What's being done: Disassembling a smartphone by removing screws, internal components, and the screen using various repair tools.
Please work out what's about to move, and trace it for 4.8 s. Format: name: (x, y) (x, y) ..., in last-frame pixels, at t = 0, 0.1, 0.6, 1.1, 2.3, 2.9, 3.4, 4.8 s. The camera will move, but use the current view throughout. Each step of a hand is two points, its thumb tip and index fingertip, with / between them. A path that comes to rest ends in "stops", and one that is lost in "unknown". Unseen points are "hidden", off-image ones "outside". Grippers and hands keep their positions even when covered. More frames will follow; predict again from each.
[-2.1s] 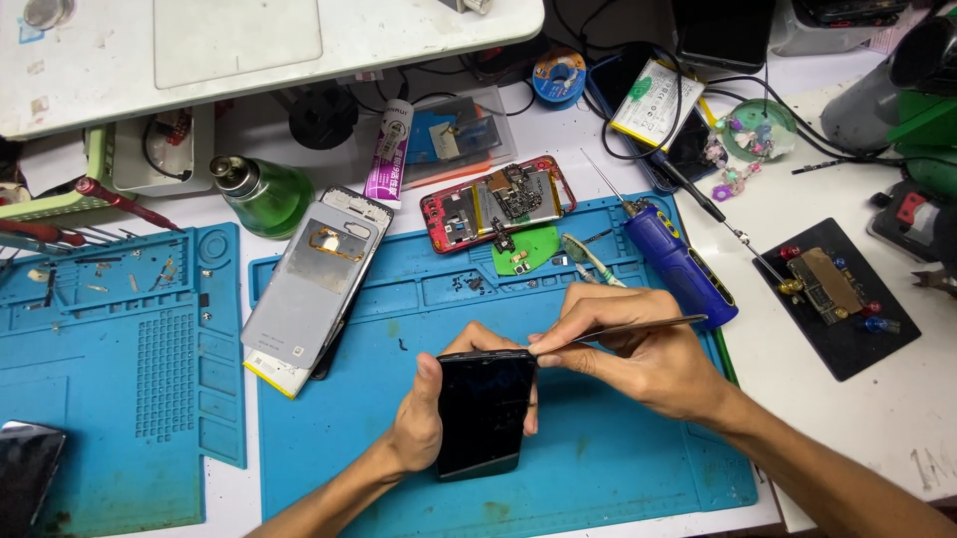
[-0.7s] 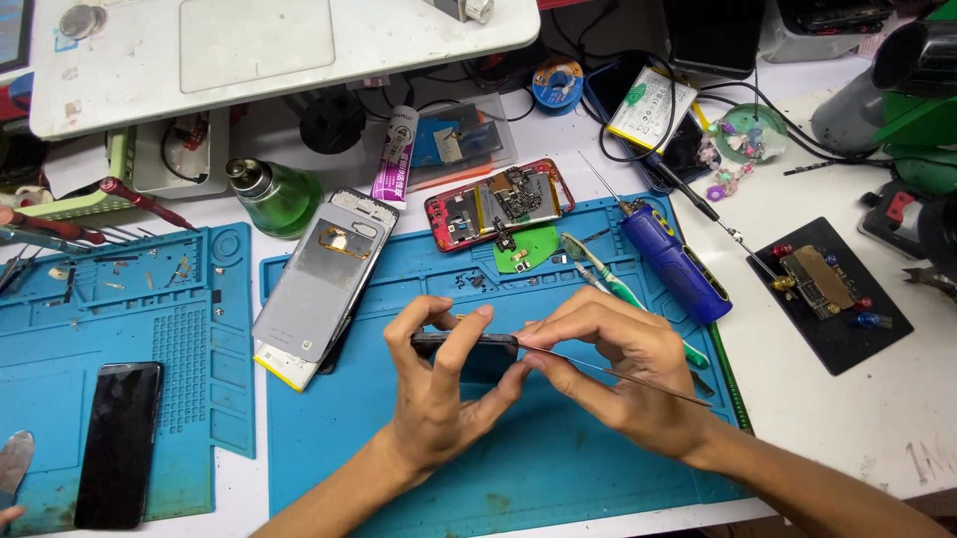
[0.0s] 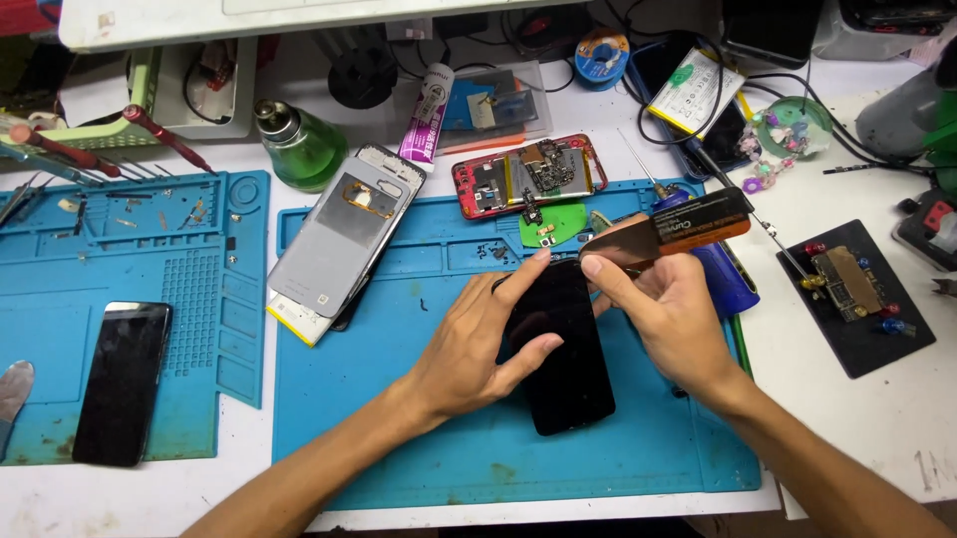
smartphone with purple-tinted screen: (559, 348) (555, 349) (550, 352) (548, 349) (573, 383) stops
black smartphone: (123, 383) (123, 383) (123, 383) (139, 380) (521, 329) (524, 314) (527, 312) (521, 320)
metal pry blade with orange and black handle: (665, 232) (648, 237) (639, 234) (600, 221) (591, 229) stops
left hand: (555, 339)/(544, 256) (535, 314)/(518, 239) (243, 251)/(197, 231) (181, 347)/(128, 292) (539, 357)/(492, 225) (546, 353)/(478, 236) (549, 354)/(477, 238) (546, 354)/(471, 243)
right hand: (589, 263)/(580, 254) (579, 272)/(571, 256) (573, 269)/(561, 274) (562, 279)/(545, 252) (541, 340)/(526, 332) (538, 338)/(526, 337) (541, 336)/(534, 347) (540, 340)/(532, 349)

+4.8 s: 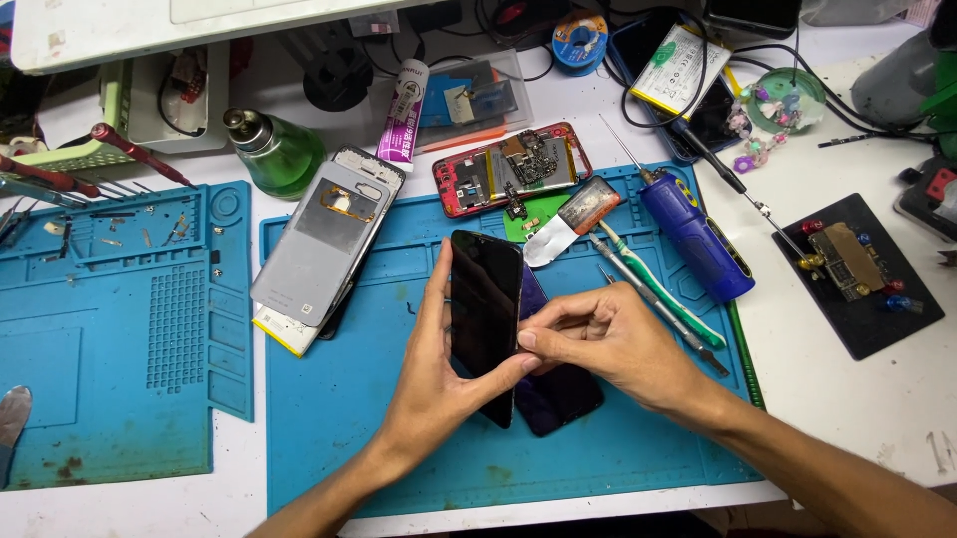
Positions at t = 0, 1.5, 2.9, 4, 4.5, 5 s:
black smartphone: (484, 326) (485, 326) (486, 328) (496, 341) stops
left hand: (527, 355)/(446, 244) (528, 354)/(446, 245) (530, 354)/(447, 246) (534, 371)/(469, 247) (543, 371)/(469, 249) (535, 366)/(466, 247)
right hand: (521, 340)/(515, 349) (521, 335)/(515, 344) (522, 337)/(515, 344) (520, 340)/(524, 347) (530, 324)/(535, 329) (528, 318)/(522, 317)

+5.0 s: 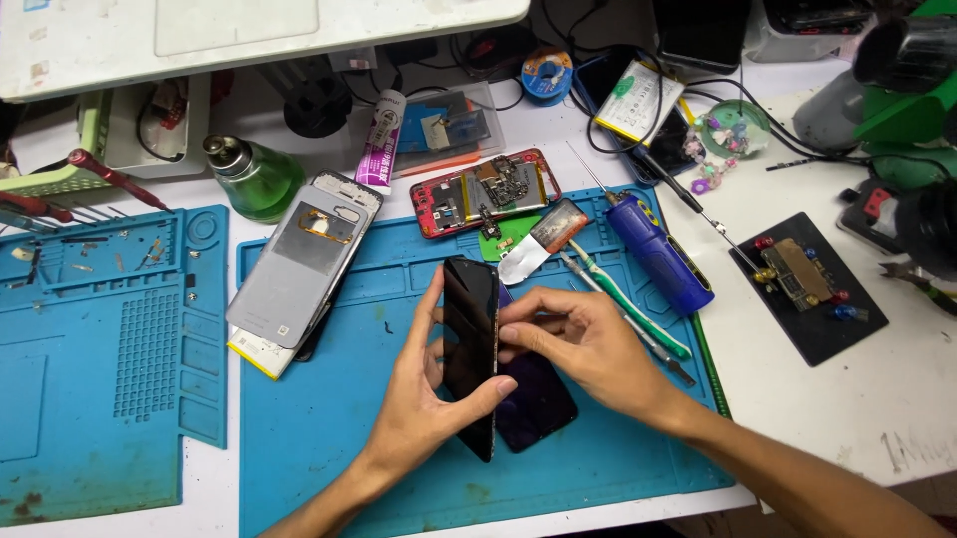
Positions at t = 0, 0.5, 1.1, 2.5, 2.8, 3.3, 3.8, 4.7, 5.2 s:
smartphone with purple-tinted screen: (532, 386) (532, 386) (532, 386) (532, 386) (532, 386) (532, 386) (532, 386) (532, 386) (514, 407)
black smartphone: (471, 356) (464, 394) (545, 415) (443, 326) (438, 292) (390, 325) (392, 337) stops
left hand: (508, 378)/(441, 265) (467, 356)/(451, 277) (529, 392)/(507, 269) (475, 336)/(419, 247) (457, 320)/(404, 236) (432, 332)/(376, 273) (446, 337)/(399, 294) (477, 346)/(435, 320) (484, 354)/(466, 339)
right hand: (501, 332)/(495, 332) (511, 321)/(503, 299) (543, 315)/(533, 295) (551, 333)/(559, 306) (549, 327)/(540, 295) (537, 329)/(523, 298) (534, 332)/(522, 294) (535, 320)/(530, 312) (541, 317)/(517, 269)

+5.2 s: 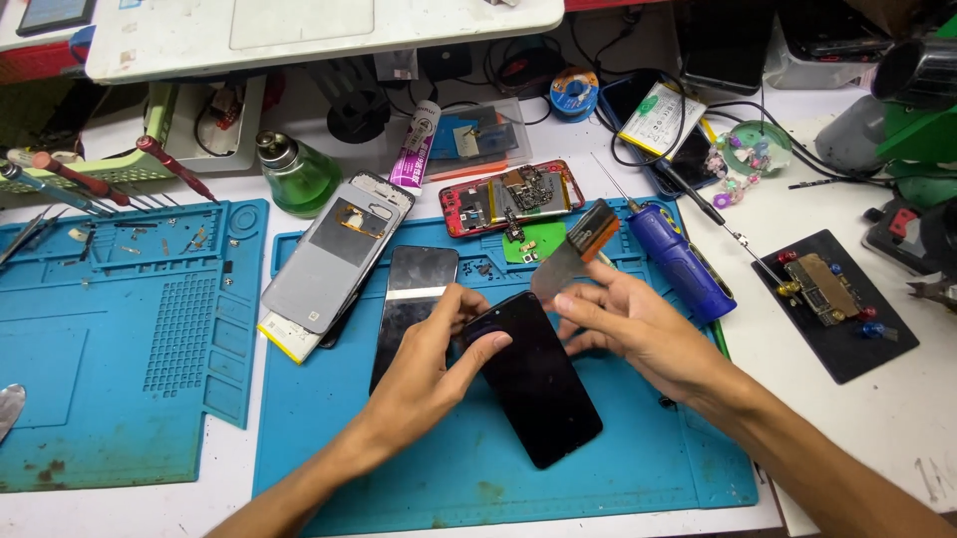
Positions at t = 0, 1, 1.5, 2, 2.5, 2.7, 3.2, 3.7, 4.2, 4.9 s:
smartphone with purple-tinted screen: (534, 380) (521, 292) (522, 299) (528, 295) (530, 283) (527, 290) (530, 297) (536, 300) stops
metal pry blade with orange and black handle: (576, 251) (670, 316) (653, 333) (660, 346) (658, 321) (653, 340) (657, 348) (664, 356) (657, 380) (637, 364)
left hand: (506, 336)/(488, 324) (563, 297)/(531, 251) (558, 306)/(527, 254) (568, 308)/(538, 244) (569, 294)/(532, 243) (568, 296)/(528, 250) (558, 307)/(533, 283) (563, 307)/(543, 276) (567, 300)/(532, 280) (567, 305)/(536, 280)
right hand: (562, 303)/(540, 262) (584, 296)/(596, 278) (576, 299)/(575, 284) (577, 311)/(575, 303) (588, 294)/(582, 268) (585, 302)/(584, 290) (593, 322)/(583, 310) (600, 308)/(606, 305) (588, 327)/(614, 322) (582, 312)/(604, 313)

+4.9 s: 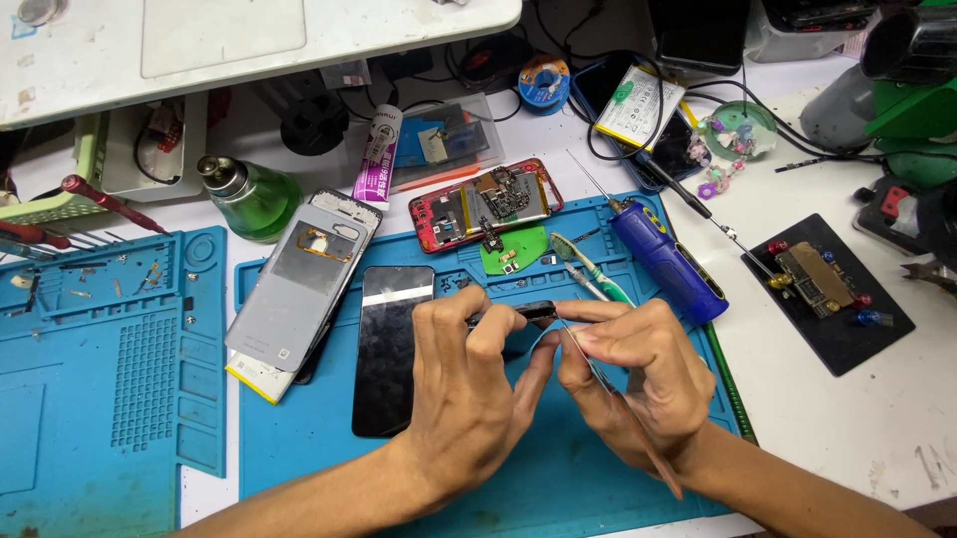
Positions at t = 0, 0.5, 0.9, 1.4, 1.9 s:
metal pry blade with orange and black handle: (627, 412) (624, 386) (651, 346) (652, 345) (598, 341)
left hand: (549, 334)/(511, 318) (543, 339)/(498, 323) (543, 331)/(503, 322) (560, 346)/(507, 320) (498, 338)/(495, 283)
right hand: (564, 351)/(588, 351) (558, 336)/(580, 339) (569, 331)/(576, 321) (570, 338)/(567, 318) (540, 348)/(559, 342)

